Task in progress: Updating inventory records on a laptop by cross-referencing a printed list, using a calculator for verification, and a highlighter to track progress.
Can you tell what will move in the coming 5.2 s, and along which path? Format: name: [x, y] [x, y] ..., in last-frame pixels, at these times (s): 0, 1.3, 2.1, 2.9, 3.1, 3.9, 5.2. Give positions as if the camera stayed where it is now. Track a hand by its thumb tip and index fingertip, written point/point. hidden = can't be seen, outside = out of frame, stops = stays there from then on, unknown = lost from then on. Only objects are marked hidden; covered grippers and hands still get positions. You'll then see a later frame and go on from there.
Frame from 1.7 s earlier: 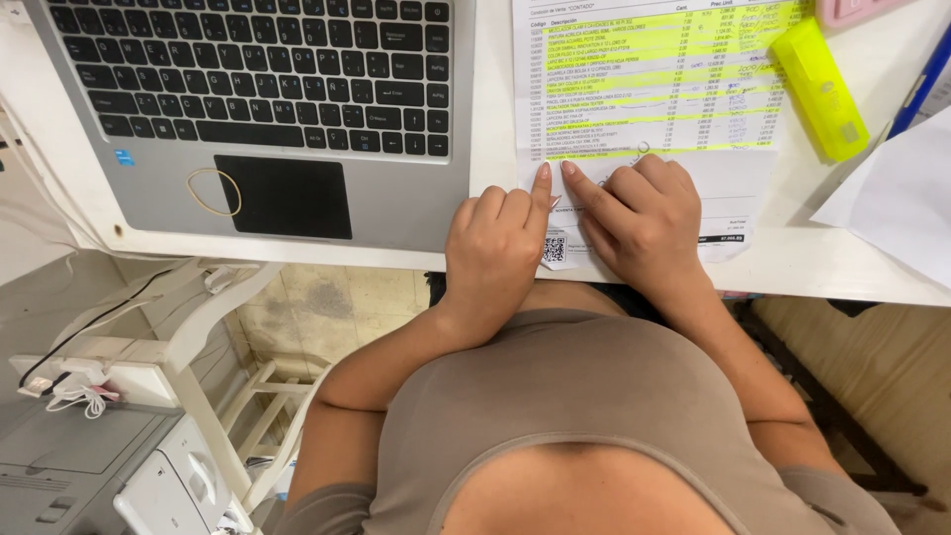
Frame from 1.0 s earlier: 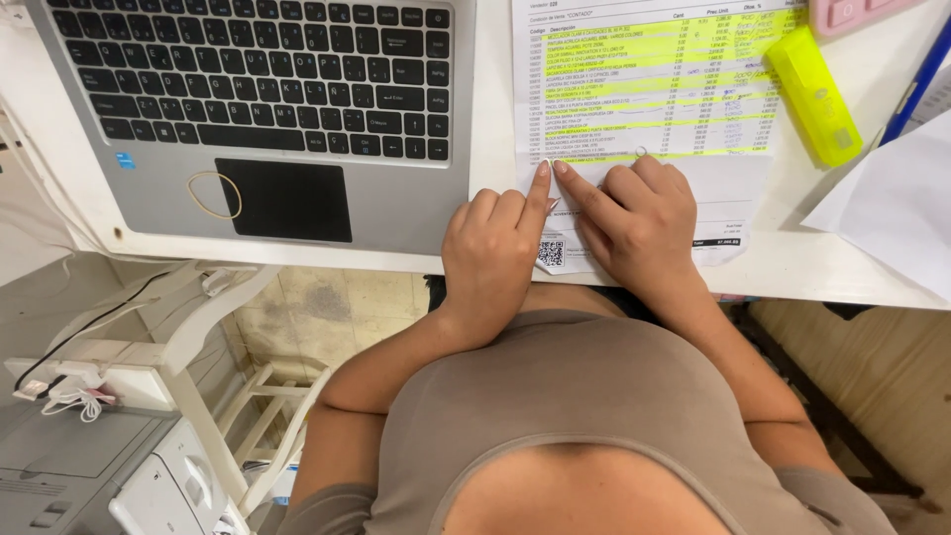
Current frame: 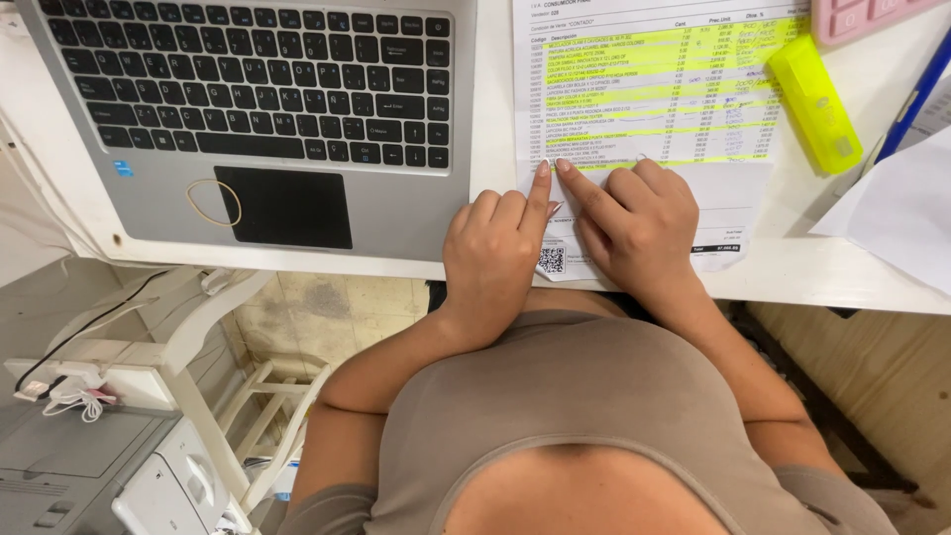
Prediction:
folded printed invoice with a few highlighted lines: [899, 207] [899, 207] [899, 207] [899, 207] [899, 207] [899, 207] outside
left hand: [553, 200]/[546, 171] [556, 196]/[549, 165] [560, 188]/[553, 151] [619, 201]/[613, 161] [615, 219]/[624, 180] [762, 256]/[813, 215] outside
right hand: [598, 196]/[561, 167] [593, 189]/[559, 153] [589, 190]/[560, 152] [630, 203]/[622, 174] [634, 216]/[628, 192] [763, 255]/[805, 219] outside

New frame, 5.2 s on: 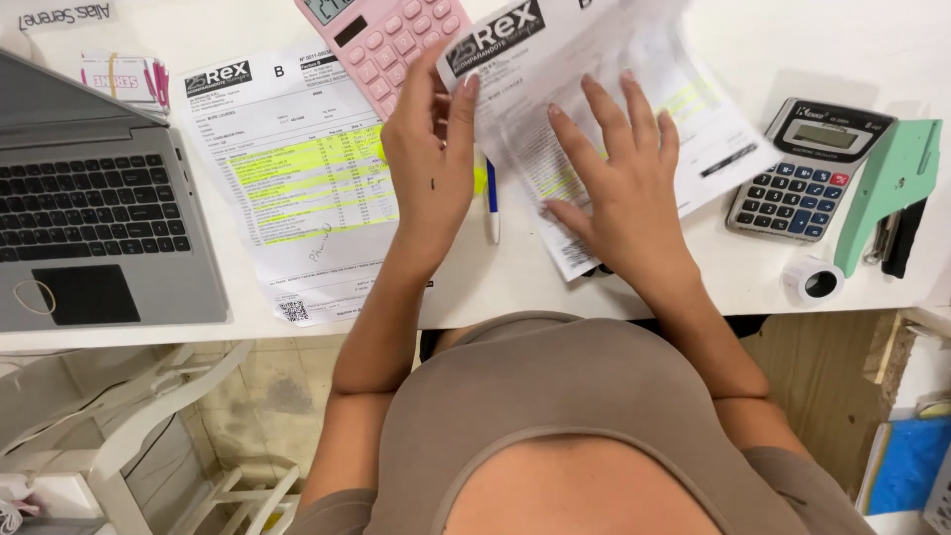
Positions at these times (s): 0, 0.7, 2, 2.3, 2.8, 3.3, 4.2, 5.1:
folded printed invoice with a few highlighted lines: [612, 111] [605, 115] [619, 100] [615, 86] stops
left hand: [475, 79]/[461, 44] [518, 161]/[517, 81] [521, 127]/[500, 59] [523, 125]/[502, 63] [519, 94]/[510, 56] [516, 86]/[510, 57] [519, 90]/[510, 62] [516, 86]/[511, 68]
right hand: [552, 206]/[558, 121] [521, 211]/[552, 119] [505, 183]/[535, 93] [494, 145]/[534, 64] [495, 139]/[532, 70] [495, 142]/[531, 78] stops

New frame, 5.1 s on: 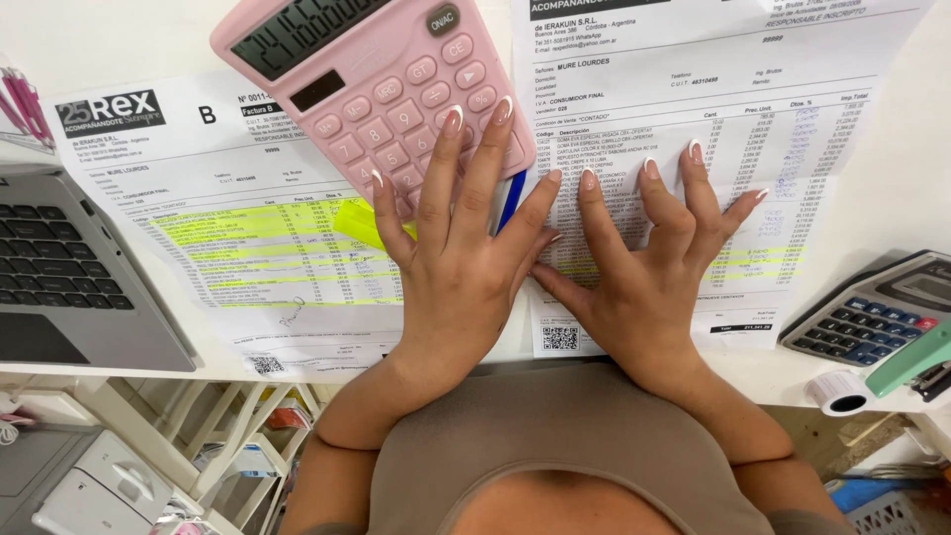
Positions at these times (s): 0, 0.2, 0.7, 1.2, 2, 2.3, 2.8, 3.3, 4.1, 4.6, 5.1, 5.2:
left hand: [557, 210]/[553, 177] [556, 209]/[552, 179] [542, 201]/[551, 186] [546, 205]/[549, 193] [526, 214]/[552, 204] [526, 211]/[556, 206] [540, 214]/[551, 218] [538, 218]/[555, 220] [538, 225]/[551, 234] [549, 250]/[557, 239] [555, 261]/[565, 234] [554, 262]/[566, 239]
right hand: [524, 256]/[580, 181] [524, 257]/[582, 181] [537, 244]/[584, 190] [545, 234]/[586, 188] [568, 225]/[588, 204] [570, 226]/[588, 207] [573, 224]/[589, 207] [581, 225]/[588, 217] [600, 226]/[590, 220] [598, 256]/[590, 230] stops

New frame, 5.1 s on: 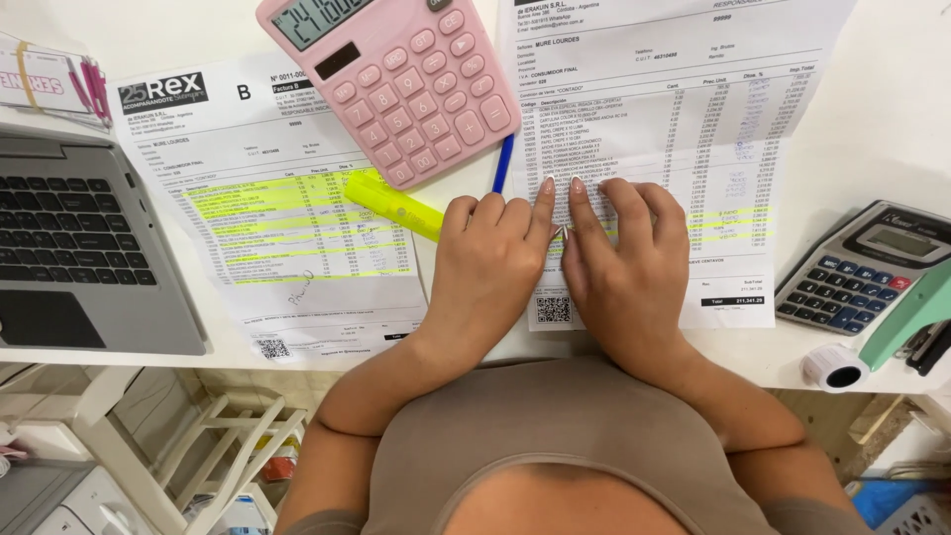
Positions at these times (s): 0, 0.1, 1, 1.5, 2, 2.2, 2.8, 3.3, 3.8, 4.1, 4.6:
left hand: [545, 221]/[552, 192] [544, 223]/[554, 197] [541, 222]/[555, 201] [544, 222]/[553, 200] [533, 218]/[550, 206] [538, 214]/[548, 211] [537, 217]/[549, 212] [540, 215]/[545, 217] [532, 223]/[542, 221] [533, 223]/[544, 221] [535, 228]/[549, 220]
right hand: [582, 222]/[576, 188] [582, 221]/[576, 187] [584, 222]/[577, 190] [585, 220]/[576, 193] [586, 220]/[575, 196] [585, 219]/[578, 197] [587, 218]/[582, 197] [582, 223]/[572, 203] stops

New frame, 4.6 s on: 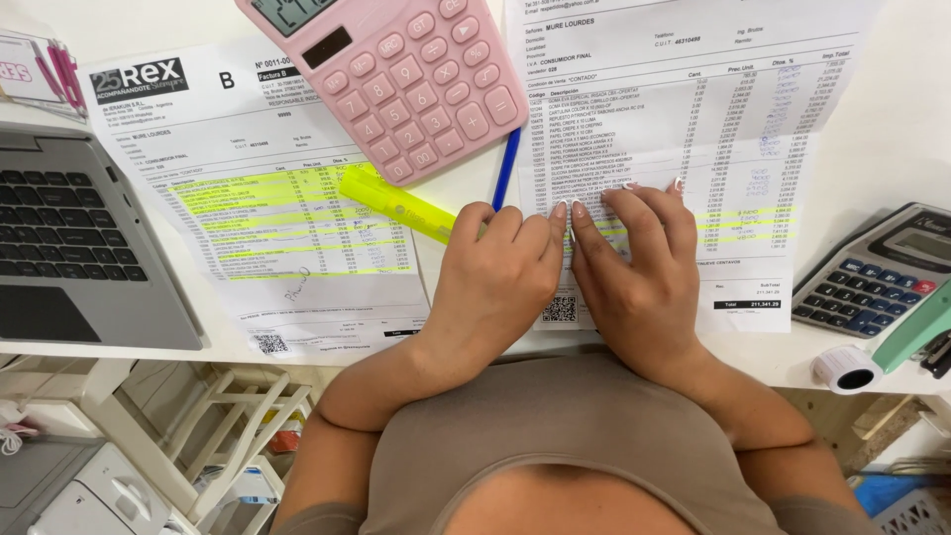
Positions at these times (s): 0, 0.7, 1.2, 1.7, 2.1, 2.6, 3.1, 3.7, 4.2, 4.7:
left hand: [540, 227]/[556, 220] [533, 233]/[552, 226] [540, 229]/[545, 234] [543, 229]/[542, 241] [542, 231]/[548, 237] [544, 237]/[540, 250] [541, 235]/[536, 249] [541, 247]/[549, 247] [538, 248]/[540, 257] [524, 230]/[531, 253]
right hand: [590, 224]/[576, 207] [591, 229]/[572, 217] [583, 232]/[569, 223] [582, 229]/[572, 225] [582, 229]/[579, 227] [572, 238]/[571, 236] [577, 240]/[576, 241] [582, 239]/[581, 244] [582, 242]/[584, 251] [584, 238]/[587, 255]

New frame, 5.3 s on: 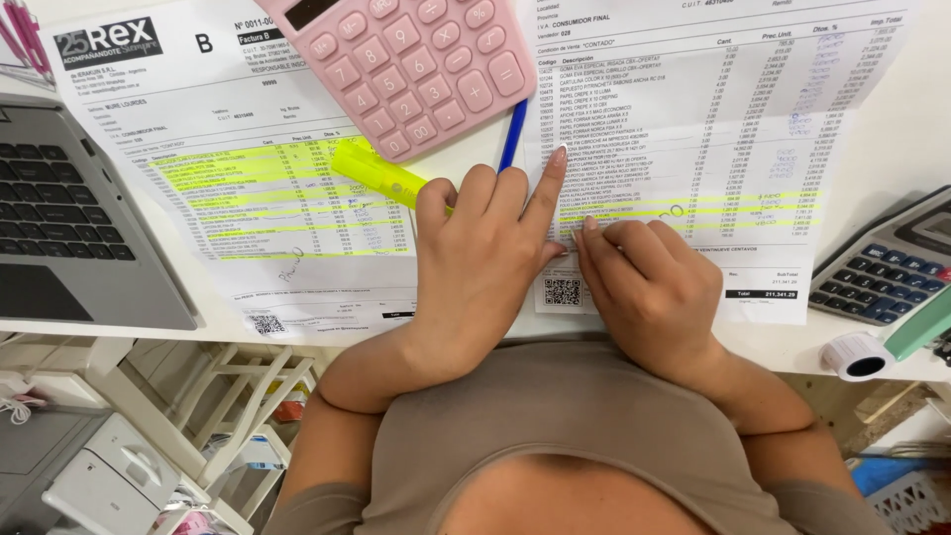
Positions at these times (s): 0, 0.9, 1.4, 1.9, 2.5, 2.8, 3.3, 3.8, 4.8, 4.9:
left hand: [555, 242]/[562, 152] [553, 238]/[562, 154] [553, 243]/[557, 155] [551, 247]/[556, 157] [548, 250]/[557, 157] [550, 249]/[554, 156] [549, 252]/[557, 155] [541, 230]/[557, 158] [538, 198]/[540, 137] [538, 195]/[540, 137]
right hand: [589, 225]/[591, 241] [599, 239]/[597, 234] [578, 255]/[576, 240] [590, 251]/[588, 238] [581, 263]/[580, 250] [594, 259]/[593, 251] [587, 265]/[584, 253] [584, 271]/[585, 269] stops

